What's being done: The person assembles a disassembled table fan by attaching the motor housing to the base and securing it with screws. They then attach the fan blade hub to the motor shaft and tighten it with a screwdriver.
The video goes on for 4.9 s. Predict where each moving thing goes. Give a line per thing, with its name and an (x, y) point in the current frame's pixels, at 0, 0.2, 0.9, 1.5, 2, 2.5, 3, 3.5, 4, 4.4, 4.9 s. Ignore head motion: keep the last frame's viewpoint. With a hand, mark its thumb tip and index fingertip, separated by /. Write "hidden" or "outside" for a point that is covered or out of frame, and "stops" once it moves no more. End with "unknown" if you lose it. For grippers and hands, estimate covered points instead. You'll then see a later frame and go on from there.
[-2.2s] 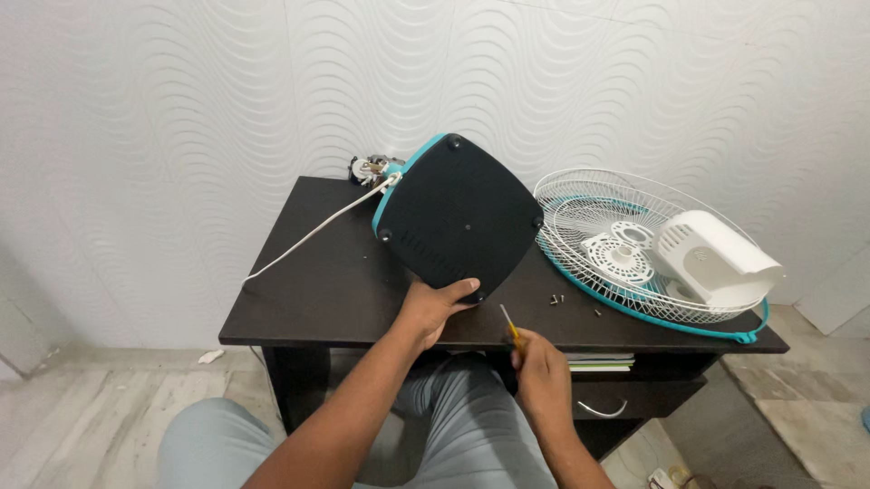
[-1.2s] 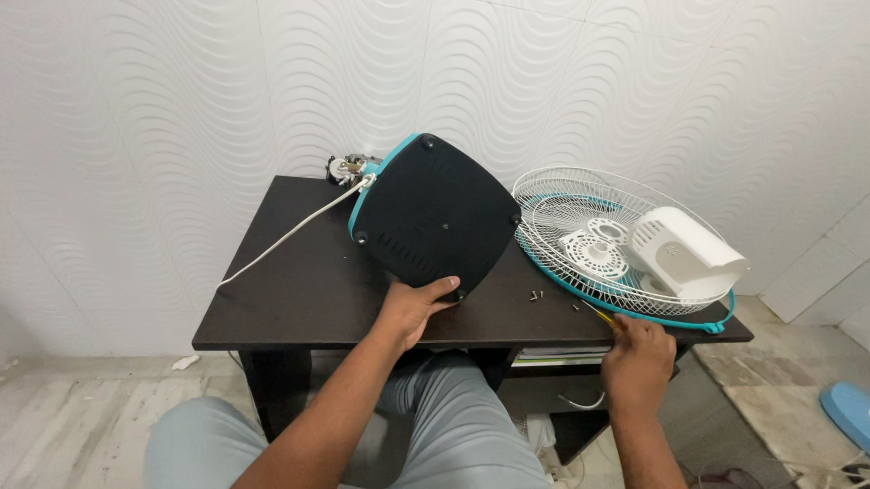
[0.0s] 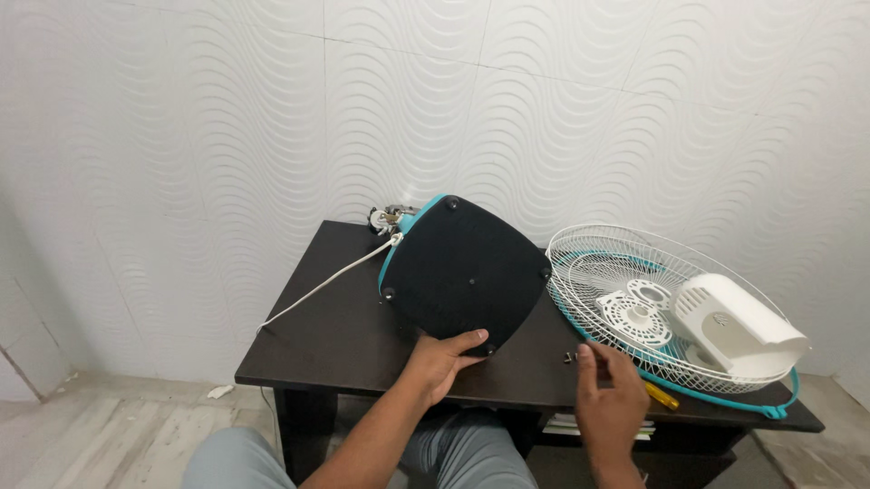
teal table fan stand with motor: (462, 273) (457, 273) (455, 284) (449, 283) (445, 289) (443, 291) (423, 281) (418, 265) (435, 246) (443, 242) (439, 239)
left hand: (483, 333)/(467, 315) (480, 332)/(468, 318) (458, 346)/(451, 370) (448, 292)/(433, 223) (429, 304)/(419, 246) (428, 306)/(419, 254) (419, 319)/(407, 270) (402, 311)/(394, 266) (402, 289)/(397, 259) (383, 297)/(397, 269) (384, 296)/(397, 266)
right hand: (584, 351)/(590, 348) (527, 317)/(541, 311) (491, 311)/(490, 296) (476, 316)/(484, 300) (472, 322)/(486, 299) (471, 330)/(490, 309) (470, 342)/(496, 317) (470, 341)/(498, 313) (477, 336)/(489, 309) (479, 346)/(467, 314) (448, 353)/(464, 308)

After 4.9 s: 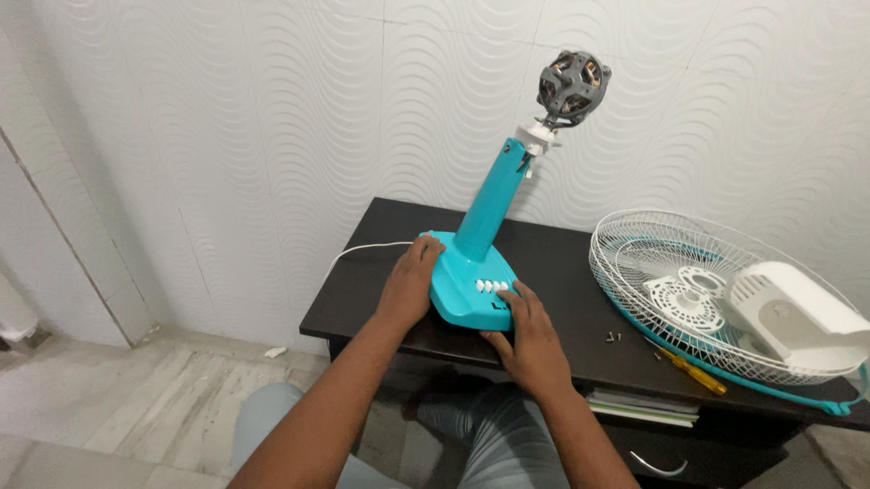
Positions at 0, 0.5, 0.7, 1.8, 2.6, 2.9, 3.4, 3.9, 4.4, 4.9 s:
left hand: (424, 275)/(439, 247) (426, 269)/(439, 247) (423, 271)/(438, 245) (472, 307)/(455, 262) (473, 319)/(468, 276) (475, 319)/(475, 277) (479, 320)/(469, 275) (478, 319)/(465, 269) (480, 318)/(461, 264) (478, 319)/(463, 284)
right hand: (484, 335)/(503, 292) (475, 337)/(503, 284) (474, 335)/(501, 284) (462, 328)/(497, 284) (465, 328)/(494, 274) (462, 327)/(485, 283) (464, 324)/(501, 274) (465, 324)/(492, 277) (466, 326)/(477, 281) (465, 327)/(499, 272)

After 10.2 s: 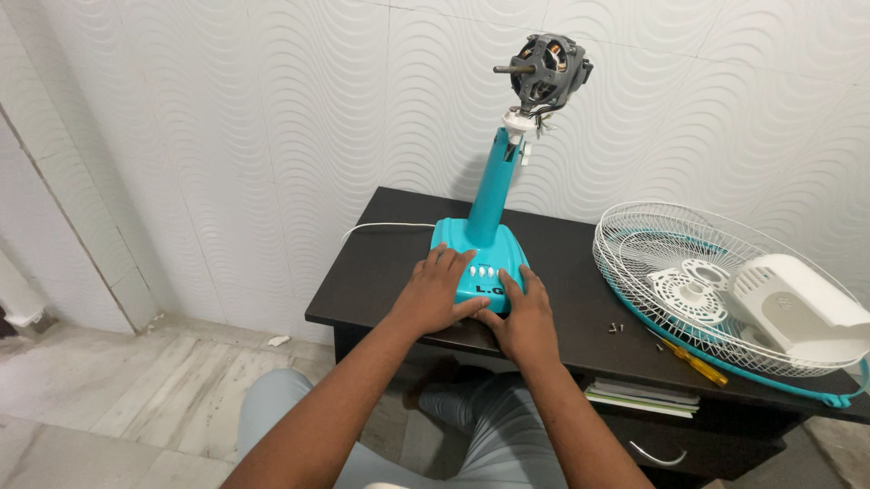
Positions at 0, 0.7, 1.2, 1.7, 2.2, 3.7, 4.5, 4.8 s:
left hand: (487, 304)/(470, 253) (486, 305)/(473, 265) (485, 307)/(480, 268) (488, 303)/(467, 246) (486, 306)/(472, 270) (488, 304)/(482, 262) (488, 304)/(474, 268) (489, 304)/(481, 260)

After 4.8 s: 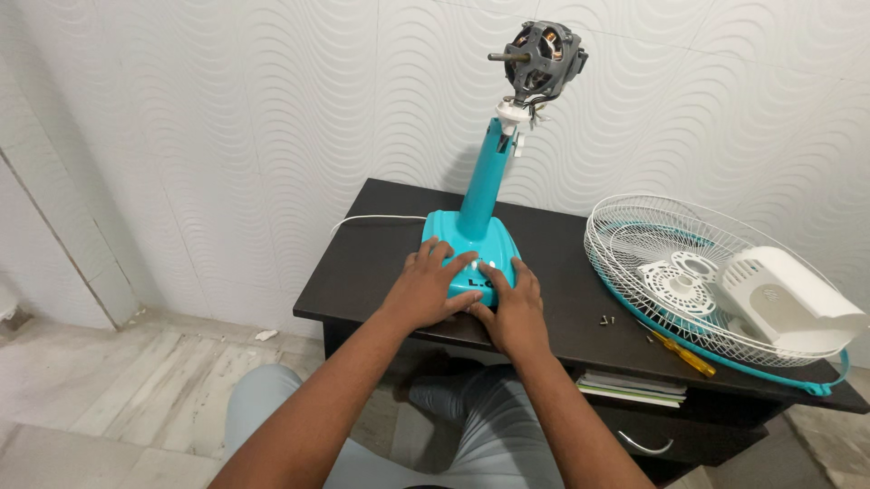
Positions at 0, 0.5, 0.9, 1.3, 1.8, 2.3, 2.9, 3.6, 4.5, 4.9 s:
right hand: (468, 307)/(482, 264) (467, 308)/(491, 262) (466, 308)/(483, 260) (464, 308)/(482, 262) (466, 307)/(489, 261) (466, 308)/(483, 264) (466, 307)/(492, 261) (466, 307)/(484, 261) (463, 308)/(494, 251) (466, 307)/(489, 262)

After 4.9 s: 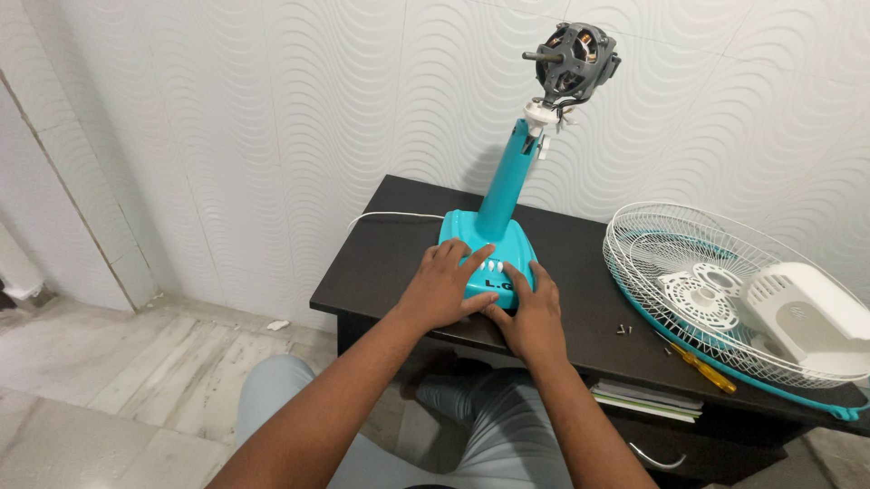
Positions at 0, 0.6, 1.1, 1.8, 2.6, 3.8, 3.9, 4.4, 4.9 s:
left hand: (493, 299)/(489, 246) (494, 301)/(477, 243) (492, 300)/(481, 246) (494, 298)/(488, 249) (493, 299)/(493, 265) (494, 300)/(481, 264) (494, 300)/(483, 258) (495, 301)/(490, 266) (496, 300)/(485, 253)

